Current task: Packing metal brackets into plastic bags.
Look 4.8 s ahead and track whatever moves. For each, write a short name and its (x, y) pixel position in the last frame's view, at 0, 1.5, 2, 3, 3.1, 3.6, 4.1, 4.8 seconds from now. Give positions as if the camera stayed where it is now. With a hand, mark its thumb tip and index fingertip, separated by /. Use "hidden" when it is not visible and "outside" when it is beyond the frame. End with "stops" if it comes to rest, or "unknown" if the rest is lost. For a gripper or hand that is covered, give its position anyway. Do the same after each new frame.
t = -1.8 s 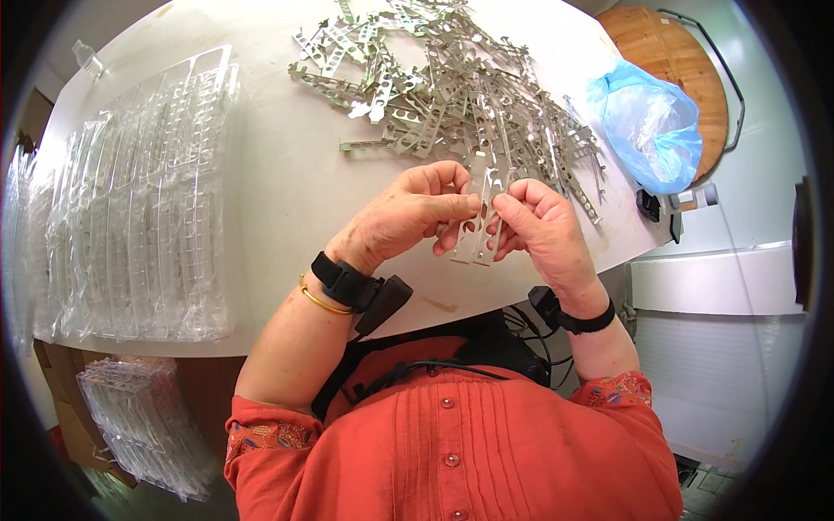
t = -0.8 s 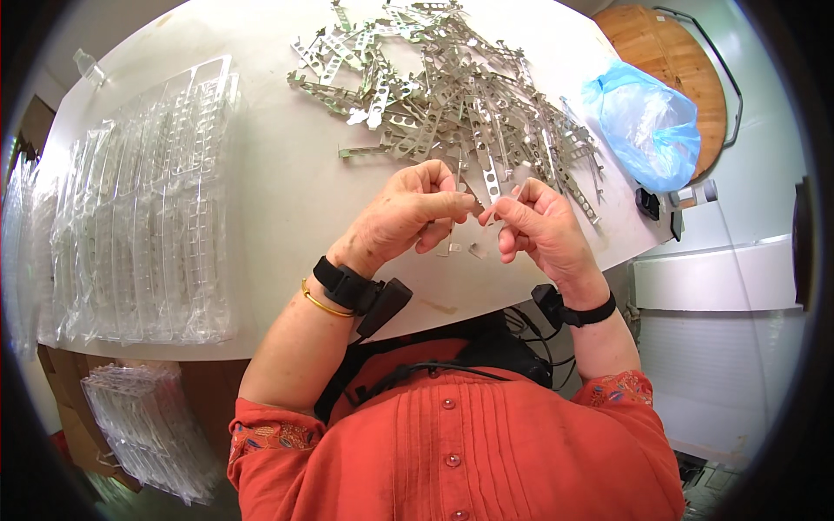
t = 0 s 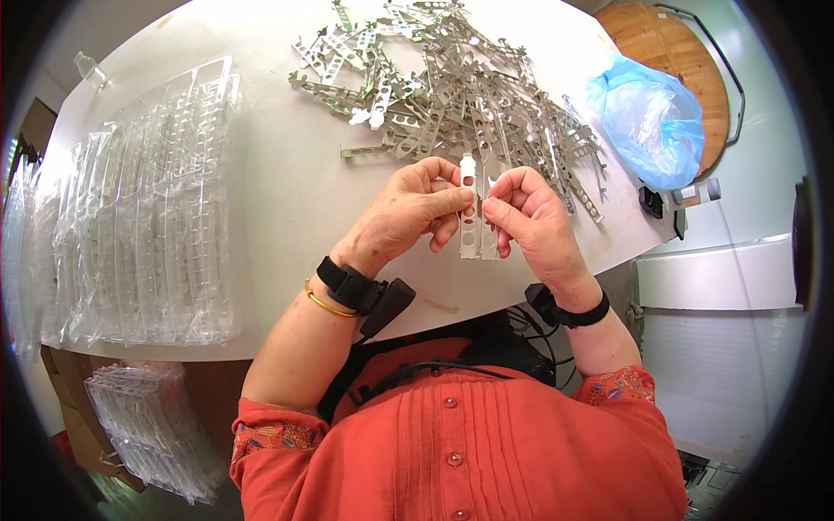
perforated metal bracket: (468, 206) (469, 212) (460, 202) (452, 191) (451, 193) (459, 200) (465, 204) (467, 212)
left hand: (470, 190)/(465, 185) (473, 196)/(467, 189) (458, 173)/(467, 178) (456, 162)/(456, 180) (455, 160)/(457, 176) (456, 171)/(465, 186) (466, 180)/(467, 189) (474, 186)/(472, 197)
right hand: (489, 203)/(495, 194) (485, 210)/(492, 204) (494, 198)/(497, 190) (512, 194)/(511, 172) (505, 193)/(504, 171) (495, 194)/(496, 173) (490, 204)/(494, 187) (480, 213)/(483, 196)

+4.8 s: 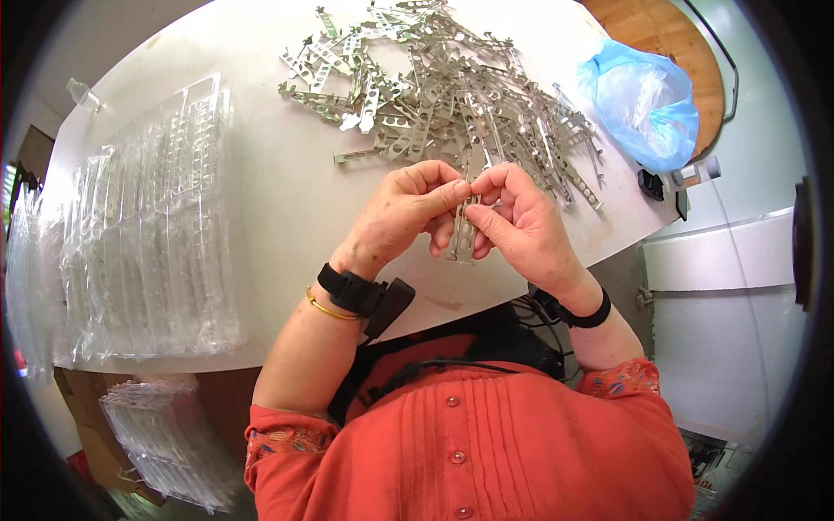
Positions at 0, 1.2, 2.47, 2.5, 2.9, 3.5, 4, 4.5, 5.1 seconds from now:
perforated metal bracket: (461, 208) (501, 190) (511, 185) (512, 185) (511, 186) (511, 184) (510, 180) (506, 179) (503, 181)
perforated metal bracket: (470, 211) (502, 185) (512, 180) (513, 180) (512, 181) (511, 179) (511, 175) (506, 174) (503, 176)
left hand: (466, 183)/(466, 194) (481, 209)/(476, 186) (476, 205)/(471, 163) (477, 205)/(471, 162) (476, 207)/(469, 163) (479, 208)/(469, 168) (466, 199)/(466, 169) (462, 193)/(459, 156) (461, 194)/(457, 157)
right hand: (474, 208)/(477, 191) (533, 168)/(525, 166) (560, 181)/(552, 171) (559, 181)/(552, 171) (556, 183)/(550, 172) (554, 180)/(548, 168) (548, 177)/(544, 164) stops

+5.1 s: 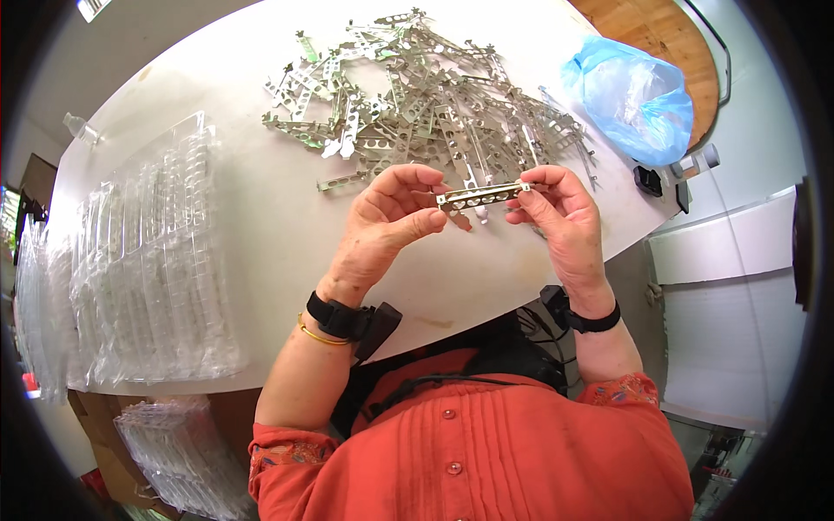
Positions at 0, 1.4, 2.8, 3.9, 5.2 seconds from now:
perforated metal bracket: (483, 198) (481, 194) (487, 201) (467, 211) (478, 230)
perforated metal bracket: (483, 193) (481, 190) (487, 196) (468, 207) (477, 226)
left hand: (441, 215)/(436, 178) (432, 209)/(435, 167) (434, 205)/(443, 178) (436, 215)/(434, 199) (450, 245)/(456, 237)
right hand: (526, 193)/(524, 177) (515, 203)/(516, 189) (523, 201)/(525, 189) (524, 222)/(519, 205) (509, 226)/(513, 219)

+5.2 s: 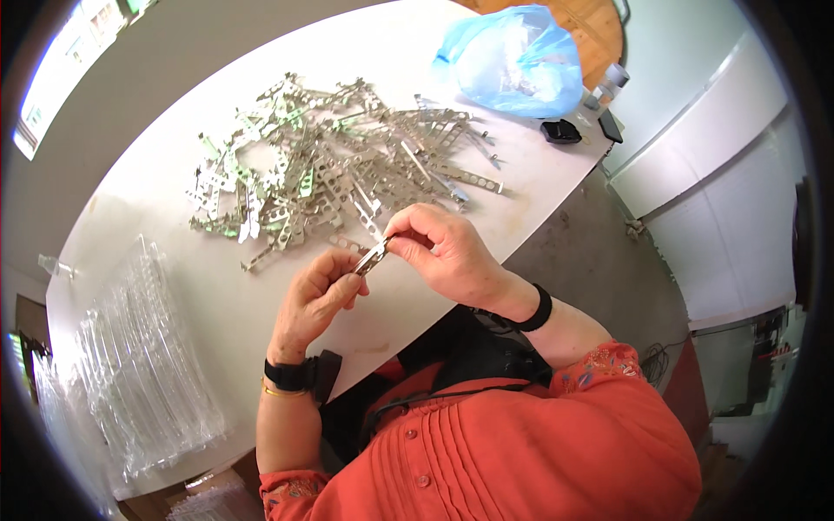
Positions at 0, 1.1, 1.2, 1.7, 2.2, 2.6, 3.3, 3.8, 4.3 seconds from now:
perforated metal bracket: (373, 258) (387, 224) (381, 225) (369, 236) (362, 234) (364, 221) (374, 221) (403, 242) (385, 229)
perforated metal bracket: (370, 255) (387, 221) (381, 222) (369, 233) (361, 231) (364, 218) (375, 218) (404, 239) (386, 227)
small clear plastic bag: hidden hidden hidden hidden (506, 55) (396, 159) (391, 164) (439, 203) (440, 190)
left hand: (355, 279)/(362, 270) (392, 244)/(399, 250) (387, 242)/(393, 249) (374, 249)/(385, 255) (366, 240)/(377, 245) (369, 236)/(381, 234) (379, 243)/(390, 234) (401, 262)/(412, 261) (388, 250)/(398, 251)
right hand: (395, 244)/(396, 237) (480, 118)/(479, 101) (483, 102)/(486, 86) (477, 95)/(478, 92) (492, 74)/(488, 67) (429, 215)/(411, 179) (418, 260)/(401, 217) (464, 155)/(461, 151) (489, 139)/(483, 151)

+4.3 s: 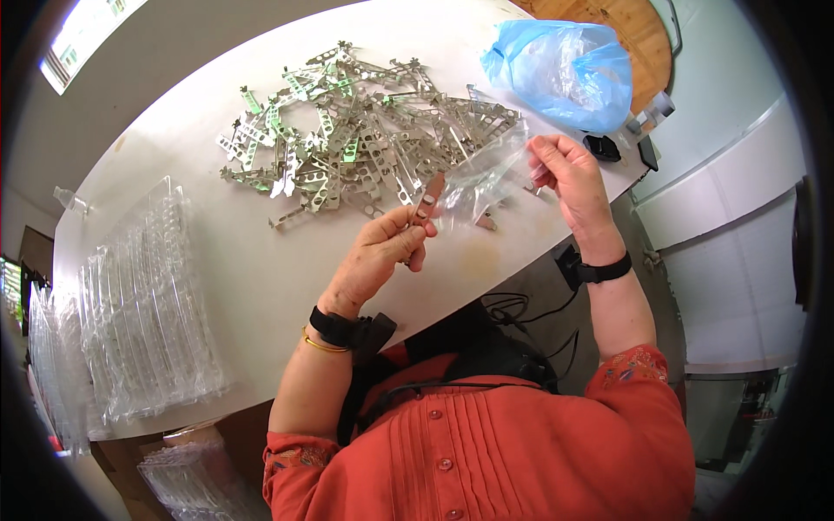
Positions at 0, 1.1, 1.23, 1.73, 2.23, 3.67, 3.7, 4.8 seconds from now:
perforated metal bracket: (425, 208) (406, 198) (403, 195) (415, 209) (400, 187) (430, 229) (430, 230) (429, 217)
perforated metal bracket: (426, 206) (407, 196) (403, 192) (416, 207) (400, 184) (431, 228) (431, 229) (430, 216)
small clear plastic bag: (483, 180) (470, 178) (470, 177) (483, 174) (487, 161) (484, 180) (483, 181) (459, 189)
left hand: (425, 229)/(434, 232) (409, 215)/(422, 218) (405, 213)/(419, 213) (415, 223)/(430, 228) (401, 209)/(414, 214) (434, 243)/(439, 253) (435, 245)/(440, 255) (433, 240)/(441, 225)
right hand: (539, 140)/(531, 150) (534, 148)/(523, 153) (536, 148)/(527, 152) (535, 149)/(529, 154) (569, 139)/(557, 142) (565, 132)/(552, 138) (559, 135)/(547, 141) (490, 180)/(470, 182)

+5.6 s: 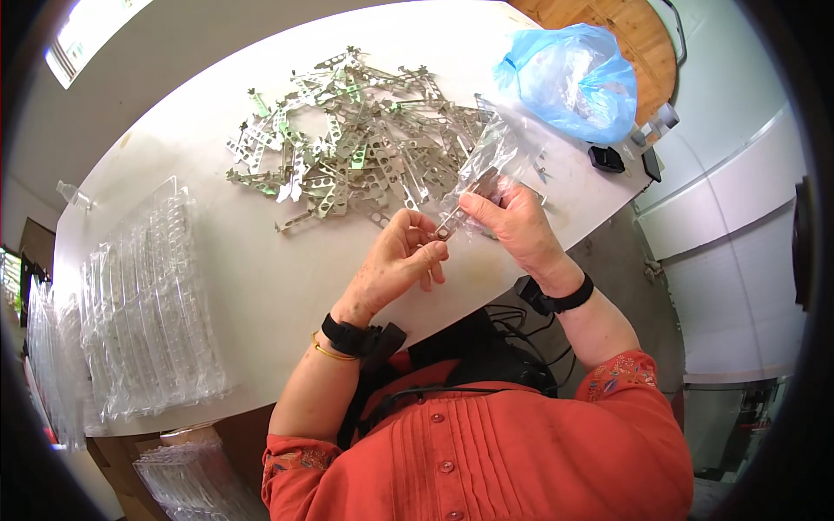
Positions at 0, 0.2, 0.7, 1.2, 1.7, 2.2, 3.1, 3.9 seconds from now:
perforated metal bracket: (463, 208) (459, 212) (455, 194) (450, 196) (463, 213) (458, 210) (441, 199) (463, 185)
perforated metal bracket: (464, 207) (461, 210) (456, 193) (451, 195) (465, 212) (459, 209) (442, 197) (464, 184)
small clear plastic bag: (489, 172) (487, 170) (479, 174) (469, 192) (474, 210) (467, 202) (458, 193) (465, 194)
left hand: (444, 243)/(434, 229) (441, 243)/(435, 241) (431, 230)/(433, 242) (431, 234)/(426, 213) (433, 237)/(434, 228) (429, 233)/(428, 227) (426, 226)/(421, 225) (419, 221)/(424, 216)
right hand: (466, 199)/(460, 195) (460, 202)/(456, 197) (445, 217)/(442, 219) (441, 234)/(439, 243) (441, 248)/(442, 260) (464, 214)/(439, 214) (448, 222)/(444, 224) (462, 199)/(457, 222)

